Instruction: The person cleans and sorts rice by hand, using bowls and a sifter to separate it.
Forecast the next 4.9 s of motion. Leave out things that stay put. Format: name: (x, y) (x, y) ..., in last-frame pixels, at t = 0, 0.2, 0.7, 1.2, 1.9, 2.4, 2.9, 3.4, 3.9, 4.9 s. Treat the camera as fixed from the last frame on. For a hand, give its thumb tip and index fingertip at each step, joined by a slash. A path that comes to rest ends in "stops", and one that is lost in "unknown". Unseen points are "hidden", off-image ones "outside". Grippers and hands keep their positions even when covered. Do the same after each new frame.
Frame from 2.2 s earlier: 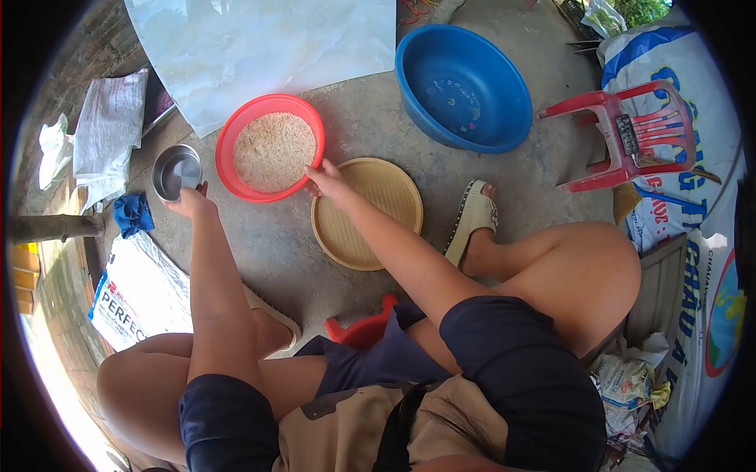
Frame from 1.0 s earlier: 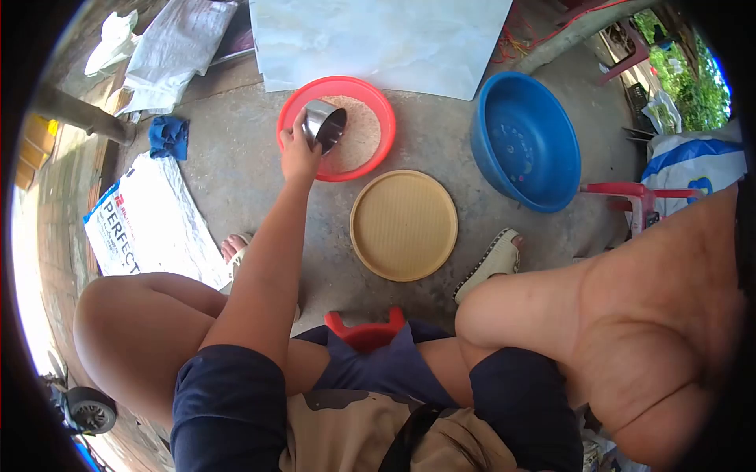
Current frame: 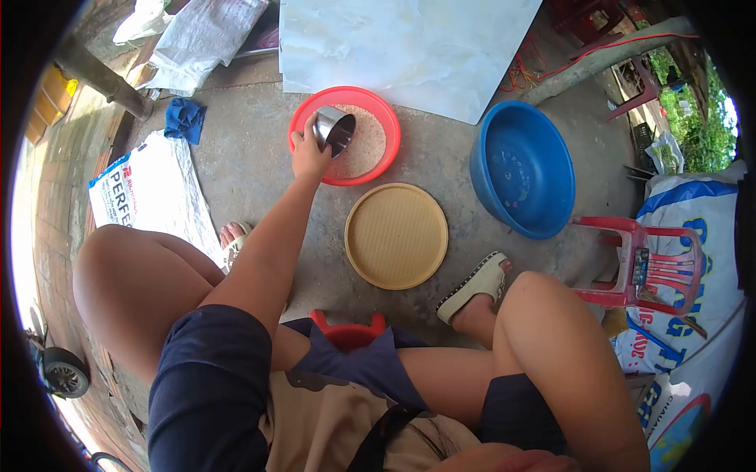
small stainless steel bowl: (334, 130) (338, 132) (334, 125) (351, 147) (361, 135) (344, 131) (368, 140) (420, 204) (425, 209) (390, 150)
left hand: (324, 148)/(314, 114) (329, 132)/(306, 105) (336, 135)/(319, 113) (344, 142)/(330, 134) (358, 142)/(342, 119) (328, 122)/(330, 127) (362, 119)/(360, 107) (418, 218)/(437, 195) (416, 225)/(441, 204) (378, 134)/(384, 144)

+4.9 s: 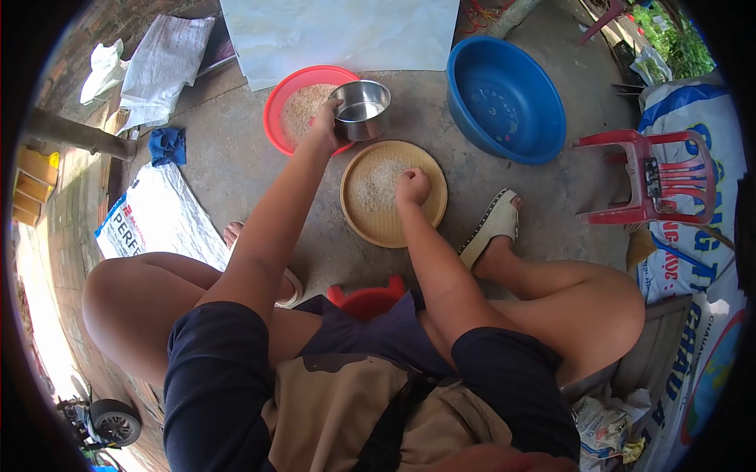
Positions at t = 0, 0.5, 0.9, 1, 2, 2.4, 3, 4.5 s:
small stainless steel bowl: (360, 110) (306, 116) (223, 156) stops
red plastic basket of rice: (313, 112) (313, 112) (313, 112) (313, 112) (275, 113) (226, 147) stops
round tan sifter tray: (393, 195) (393, 195) (393, 195) (393, 195) (393, 195) (393, 195) (390, 194) (353, 177)
left hand: (342, 98)/(353, 106) (291, 108)/(280, 114) (275, 128)/(261, 129) (273, 140)/(260, 149) (275, 148)/(273, 147) (243, 162)/(246, 154) (344, 178)/(332, 171) (308, 159)/(298, 169)
right hand: (408, 173)/(406, 173) (440, 179)/(441, 178) (445, 181)/(445, 185) (445, 180)/(445, 185) (437, 172)/(442, 181) (438, 172)/(443, 181) (444, 182)/(446, 188) (398, 158)/(409, 161)

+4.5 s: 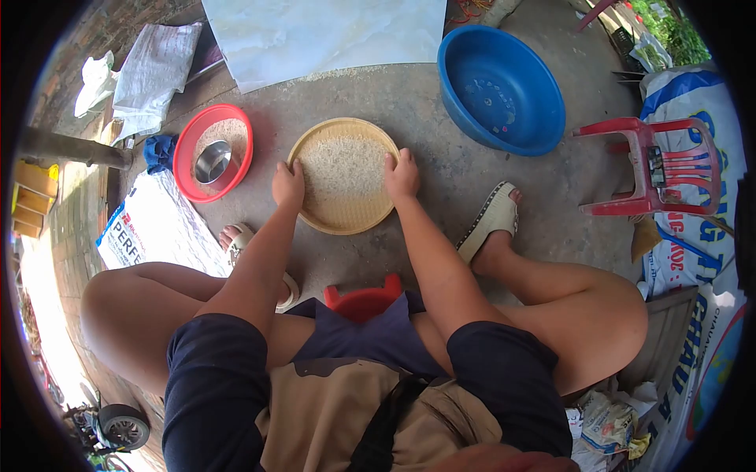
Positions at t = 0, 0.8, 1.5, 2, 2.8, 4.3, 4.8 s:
round tan sifter tray: (344, 176) (366, 170) (373, 175) (347, 175) (370, 171) (342, 175) (361, 171)
left hand: (297, 160)/(289, 170) (323, 154)/(313, 159) (326, 156)/(317, 162) (300, 158)/(293, 165) (321, 152)/(315, 159) (295, 158)/(290, 165) (313, 155)/(307, 162)
right hand: (389, 154)/(400, 157) (408, 151)/(419, 155) (416, 156)/(423, 163) (393, 157)/(400, 162) (419, 154)/(425, 160) (392, 156)/(398, 160) (411, 153)/(417, 157)

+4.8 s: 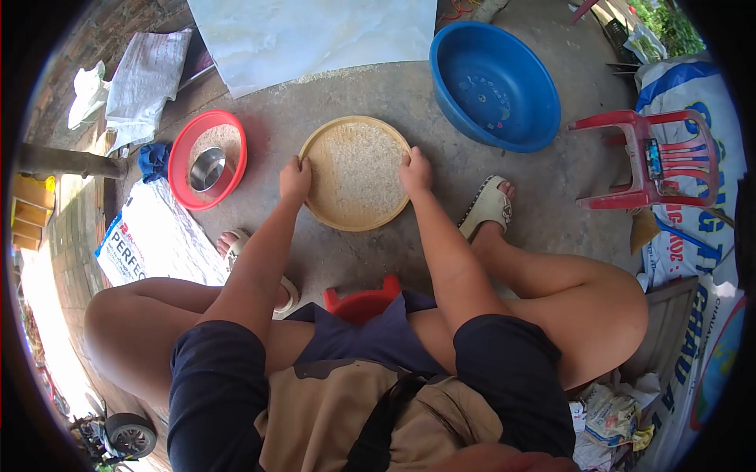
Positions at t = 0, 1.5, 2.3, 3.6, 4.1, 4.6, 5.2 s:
round tan sifter tray: (356, 173) (333, 176) (360, 171) (361, 173) (348, 177) (332, 177) (320, 178)
left hand: (307, 159)/(302, 165) (285, 163)/(281, 169) (311, 157)/(306, 164) (312, 155)/(307, 162) (300, 160)/(295, 167) (282, 163)/(277, 169) (272, 166)/(268, 173)
right hand: (405, 153)/(411, 157) (380, 152)/(387, 154) (405, 147)/(411, 151) (408, 153)/(412, 157) (394, 156)/(399, 156) (375, 152)/(380, 153) (367, 151)/(372, 152)

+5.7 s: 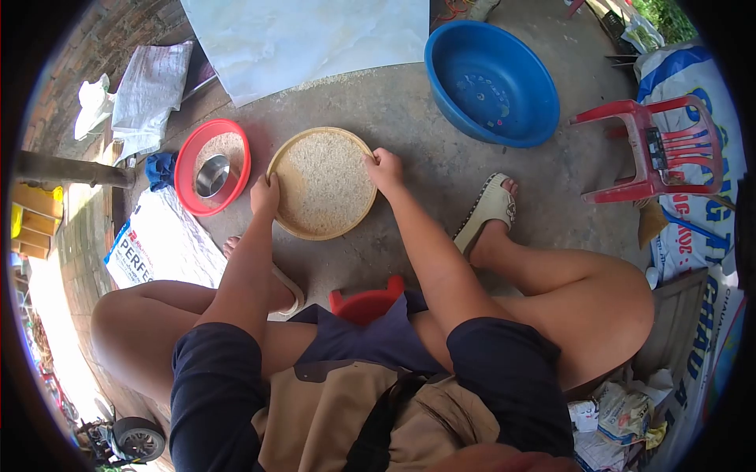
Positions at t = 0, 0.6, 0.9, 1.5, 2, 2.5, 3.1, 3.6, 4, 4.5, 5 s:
round tan sifter tray: (321, 184) (316, 186) (353, 176) (356, 178) (337, 180) (326, 183) (332, 182) (324, 183) (335, 178) (350, 173) (361, 175)
left hand: (275, 173)/(272, 179) (270, 176)/(266, 183) (302, 164)/(298, 171) (308, 164)/(304, 172) (288, 170)/(284, 176) (278, 174)/(275, 179) (283, 169)/(279, 176) (277, 170)/(274, 178) (287, 165)/(283, 172) (302, 164)/(297, 172) (313, 163)/(307, 171)
right hand: (367, 157)/(375, 160) (363, 156)/(371, 161) (402, 152)/(408, 158) (398, 155)/(404, 160) (382, 155)/(388, 159) (370, 158)/(379, 161) (377, 158)/(384, 162) (372, 156)/(379, 161) (386, 154)/(392, 157) (399, 151)/(404, 155) (411, 152)/(416, 156)

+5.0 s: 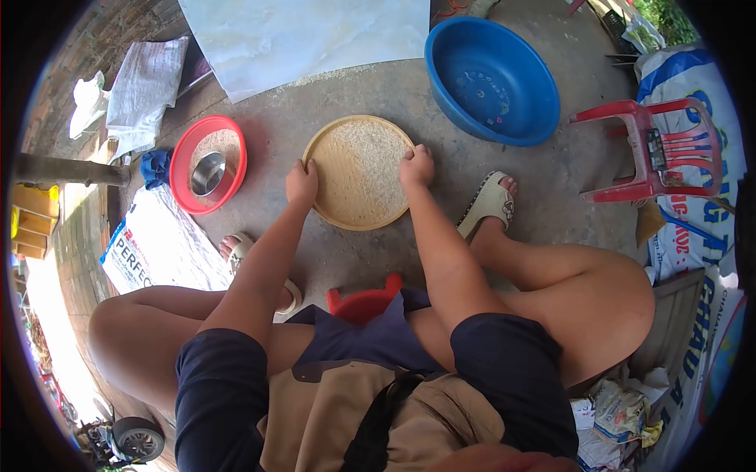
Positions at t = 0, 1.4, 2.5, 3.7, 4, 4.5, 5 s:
round tan sifter tray: (359, 172) (335, 175) stops
left hand: (310, 160)/(304, 168) (286, 169)/(281, 166) (327, 181)/(327, 178) (334, 181)/(335, 172) (335, 160)/(334, 157) (348, 169)/(343, 144) (344, 183)/(343, 174)
right hand: (410, 149)/(415, 153) (385, 162)/(389, 158) (368, 155)/(371, 152) (380, 155)/(370, 160) (376, 155)/(364, 160) (382, 147)/(377, 154) (376, 126)/(362, 131)

